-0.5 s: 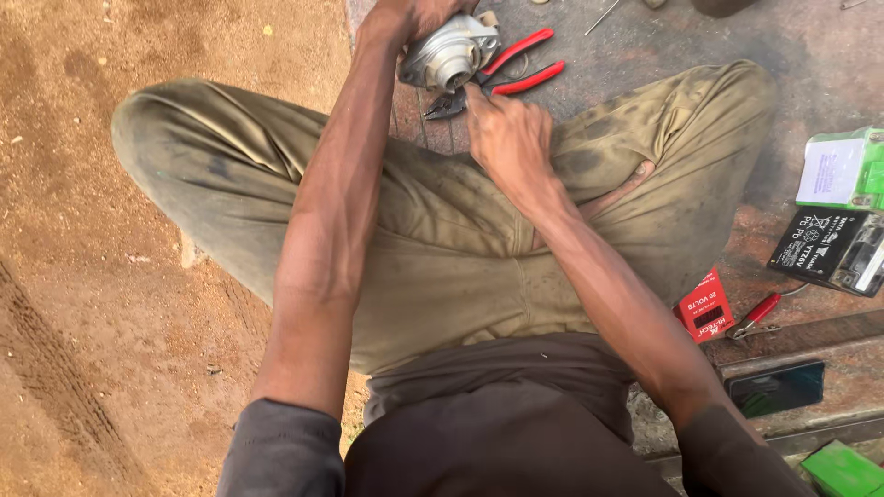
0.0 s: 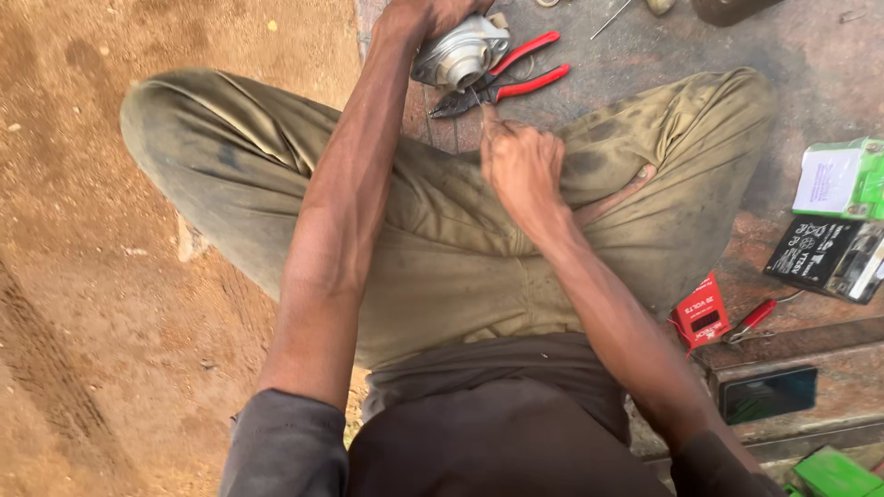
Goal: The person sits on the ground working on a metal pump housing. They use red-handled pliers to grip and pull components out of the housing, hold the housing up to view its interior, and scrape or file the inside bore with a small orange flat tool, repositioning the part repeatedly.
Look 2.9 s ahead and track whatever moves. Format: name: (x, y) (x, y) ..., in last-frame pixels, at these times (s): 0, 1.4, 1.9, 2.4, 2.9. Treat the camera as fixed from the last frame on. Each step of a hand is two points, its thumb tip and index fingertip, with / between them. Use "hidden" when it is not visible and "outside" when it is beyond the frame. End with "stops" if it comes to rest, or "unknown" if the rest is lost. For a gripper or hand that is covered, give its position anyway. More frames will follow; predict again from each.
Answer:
silver metal pump housing: (461, 51) (438, 33) (452, 36) (456, 42) (466, 54)
small orange flat saw blade: (479, 101) (506, 86) (491, 73) (478, 68) (502, 73)
left hand: (487, 3)/(464, 19) outside (440, 107)/outside (448, 108)/outside (482, 119)/(437, 9)
right hand: (480, 124)/(478, 94) (514, 109)/(518, 85) (504, 93)/(504, 61) (494, 90)/(481, 64) (509, 92)/(513, 66)

